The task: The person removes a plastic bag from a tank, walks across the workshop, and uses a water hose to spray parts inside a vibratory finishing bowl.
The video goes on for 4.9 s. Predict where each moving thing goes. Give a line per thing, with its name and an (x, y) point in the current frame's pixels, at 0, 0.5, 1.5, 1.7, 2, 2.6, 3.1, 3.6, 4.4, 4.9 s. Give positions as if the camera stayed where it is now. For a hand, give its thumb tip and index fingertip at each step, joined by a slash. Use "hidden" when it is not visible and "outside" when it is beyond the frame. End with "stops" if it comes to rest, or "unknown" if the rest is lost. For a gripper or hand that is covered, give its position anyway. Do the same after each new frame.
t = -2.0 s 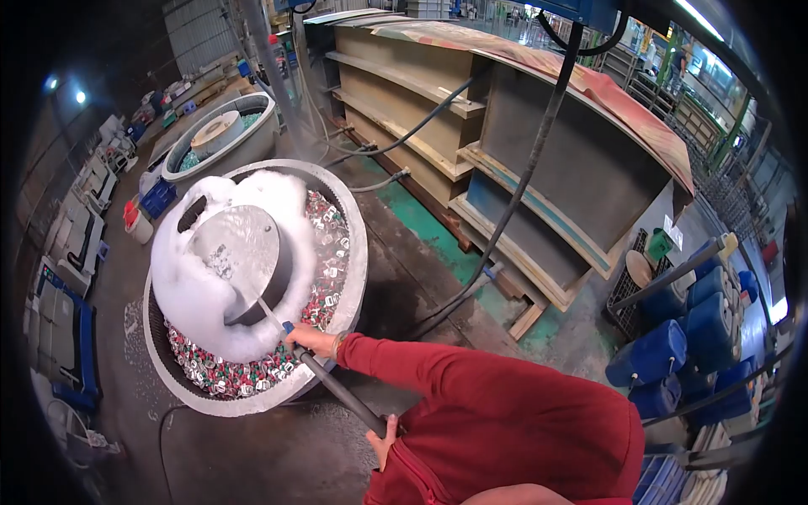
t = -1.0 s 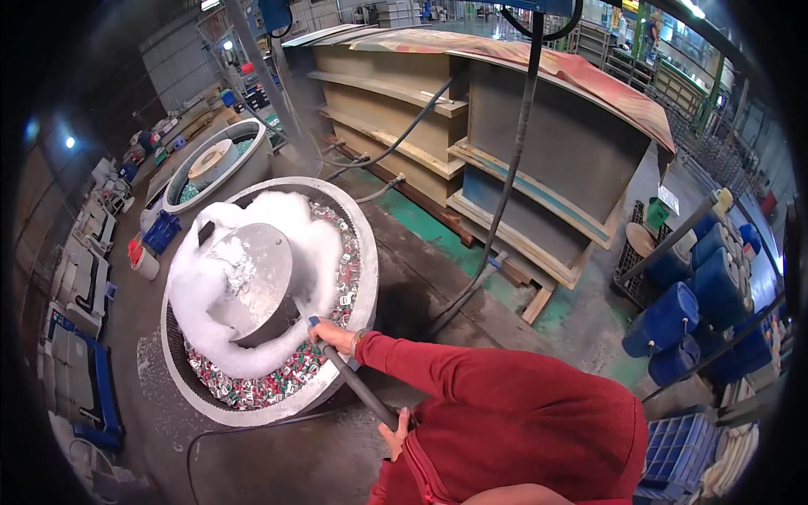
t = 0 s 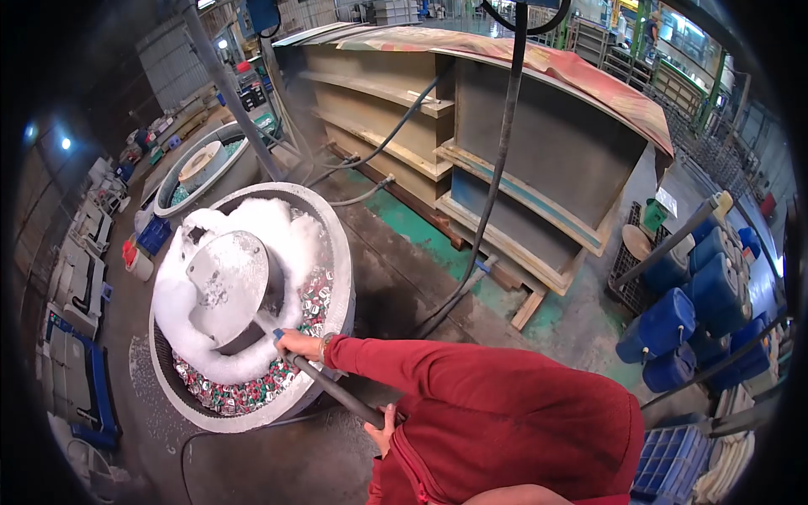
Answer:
gray water hose with blue valve: (327, 384) (309, 391) (301, 377) (309, 377) (306, 382) (347, 340) (317, 371) (314, 375) (318, 398) (286, 397)
left hand: (387, 405)/(390, 414) (375, 410)/(375, 420) (334, 394)/(347, 402) (337, 401)/(354, 402) (335, 404)/(352, 405) (376, 360)/(387, 377) (352, 382)/(371, 395) (346, 384)/(367, 394) (362, 410)/(373, 416) (358, 429)/(357, 432)
right hand: (280, 349)/(279, 346) (264, 357)/(267, 354) (533, 361)/(532, 365) (510, 336)/(509, 340) (475, 323)/(475, 325) (528, 344)/(528, 350) (530, 280)/(534, 271) (622, 32)/(629, 17) (347, 282)/(337, 279) (229, 367)/(227, 353)

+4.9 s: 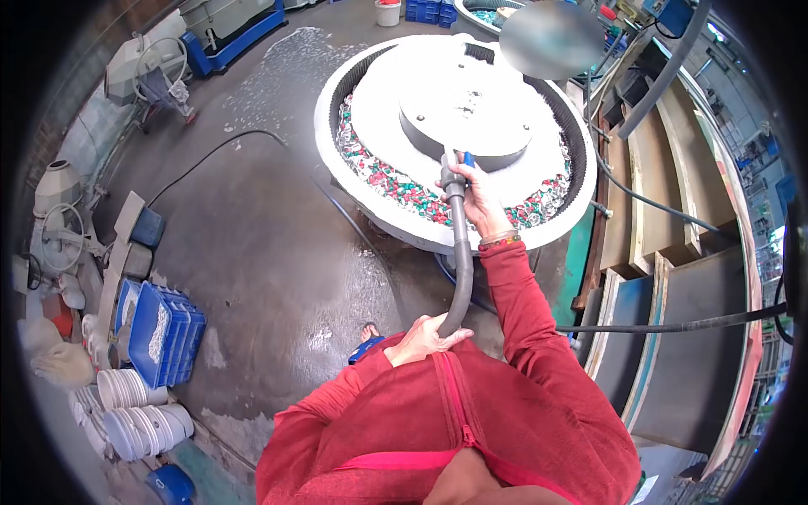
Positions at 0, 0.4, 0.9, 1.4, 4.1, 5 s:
gray water hose with blue valve: (462, 246) (429, 231) (458, 249) (492, 249) (440, 264) (424, 282)
left hand: (468, 335)/(457, 332) (419, 317)/(413, 316) (424, 342)/(429, 332) (477, 340)/(474, 334) (439, 314)/(432, 315) (394, 336)/(397, 326)
right hand: (457, 167)/(459, 156) (441, 164)/(447, 146) (481, 181)/(489, 160) (503, 183)/(504, 156) (452, 208)/(448, 207) (465, 214)/(464, 209)

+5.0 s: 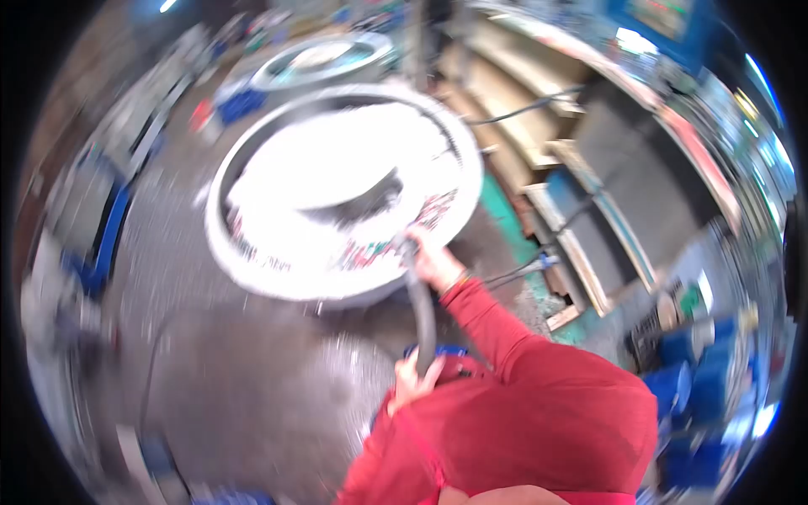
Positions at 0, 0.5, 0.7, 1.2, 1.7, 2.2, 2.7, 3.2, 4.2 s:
gray water hose with blue valve: (422, 303) (398, 282) (391, 266) (343, 246) (205, 267) (191, 282) (192, 275) (171, 275) (166, 271)
left hand: (439, 357)/(434, 350) (421, 333)/(422, 330) (406, 313)/(414, 318) (335, 288)/(348, 306) (218, 303)/(220, 310) (201, 315)/(201, 326) (197, 308)/(202, 320) (163, 295)/(182, 314) (175, 297)/(178, 318)
right hand: (406, 231)/(401, 229) (384, 220)/(377, 232) (379, 210)/(371, 223) (384, 208)/(375, 212) (291, 254)/(292, 245) (276, 282)/(278, 278) (294, 285)/(295, 282) (282, 282)/(282, 280) (283, 296)/(282, 292)

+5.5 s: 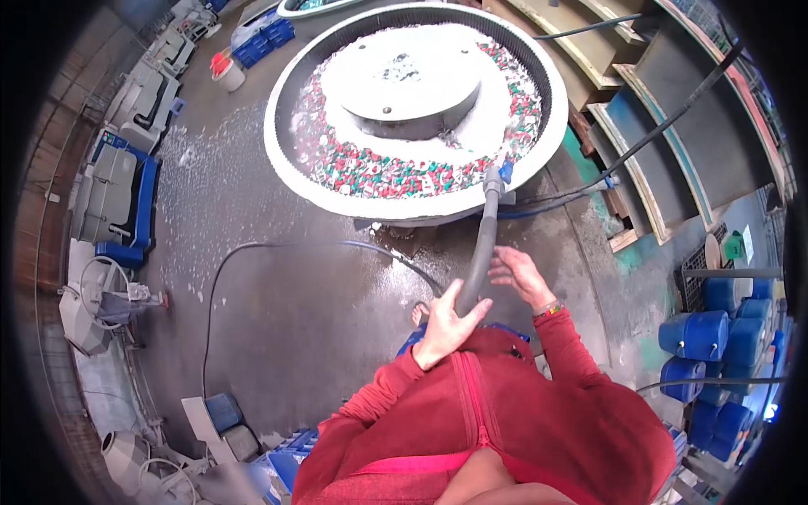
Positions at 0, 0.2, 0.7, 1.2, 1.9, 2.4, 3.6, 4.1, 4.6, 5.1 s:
gray water hose with blue valve: (486, 237) (500, 234) (492, 256) (405, 230) (261, 214) (256, 192) (253, 249) (247, 223) (262, 187) (261, 200)
left hand: (485, 304)/(475, 292) (508, 302)/(498, 291) (503, 310)/(490, 300) (424, 277)/(414, 278) (273, 242)/(272, 238) (267, 252)/(271, 238) (257, 254)/(256, 240) (257, 247)/(257, 245) (258, 208)/(268, 216) (281, 228)/(276, 227)
right hand: (503, 252)/(491, 250) (520, 262)/(509, 256) (527, 274)/(519, 265) (464, 238)/(469, 207) (144, 149)/(137, 130) (124, 148)/(129, 137) (116, 156)/(123, 145) (234, 207)/(227, 200) (443, 250)/(443, 236) (442, 243)/(442, 226)

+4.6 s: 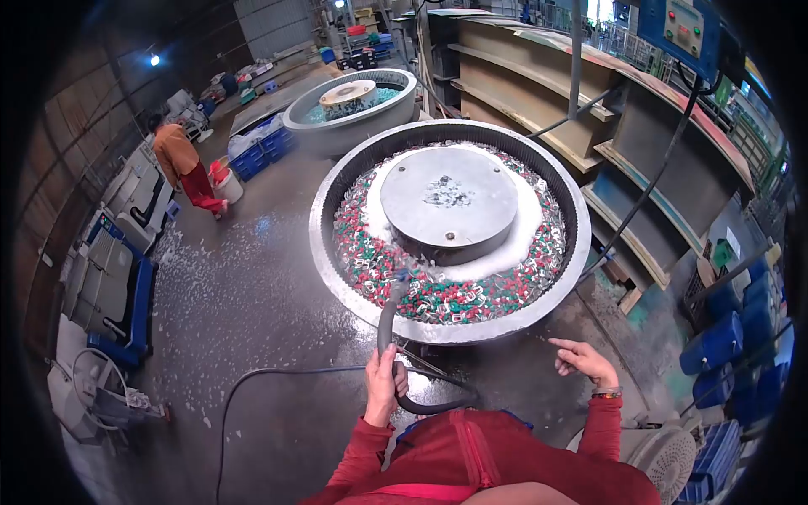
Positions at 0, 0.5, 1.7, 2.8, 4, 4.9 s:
gray water hose with blue valve: (386, 322) (392, 337) (375, 338) (373, 319) (315, 323) (316, 321)
left hand: (387, 345)/(396, 352) (421, 364)/(413, 364) (404, 369)/(396, 363) (402, 351)/(392, 348) (331, 368)/(323, 363) (331, 368)/(323, 363)
right hand: (563, 351)/(554, 341) (555, 347)/(546, 334) (538, 359)/(530, 348) (409, 400)/(408, 380) (349, 405)/(357, 404) (348, 404)/(355, 404)

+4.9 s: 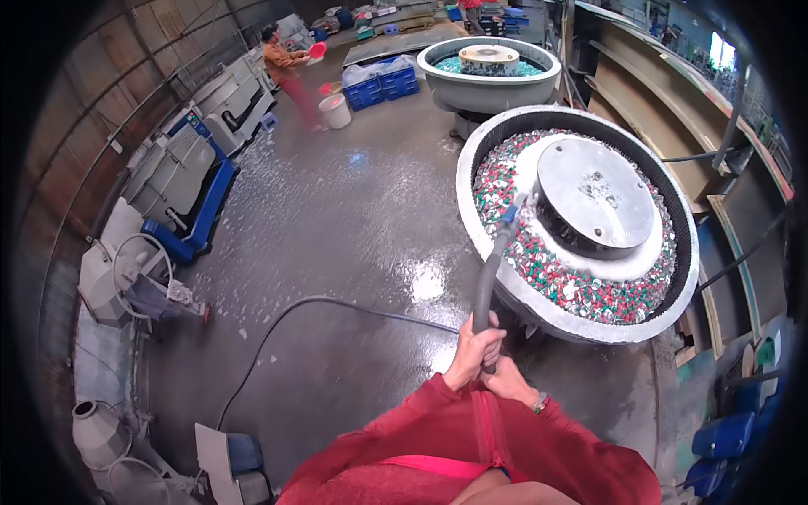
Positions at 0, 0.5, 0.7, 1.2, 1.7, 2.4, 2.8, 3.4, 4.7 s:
gray water hose with blue valve: (487, 275) (516, 283) (516, 282) (536, 300) (617, 335) (526, 294) (491, 255) (488, 224) (508, 243)
left hand: (502, 331)/(495, 324) (538, 327)/(531, 321) (543, 328)/(535, 322) (559, 339)/(554, 332) (618, 378)/(616, 368) (547, 340)/(542, 333) (506, 288)/(500, 283) (495, 252)/(492, 249) (293, 73)/(285, 76)
right hand: (481, 371)/(484, 373) (515, 368)/(515, 365) (520, 373)/(524, 373) (531, 386)/(536, 385) (572, 401)/(572, 401) (519, 385)/(523, 382) (480, 337)/(485, 337) (465, 290)/(470, 284) (483, 275)/(486, 276)

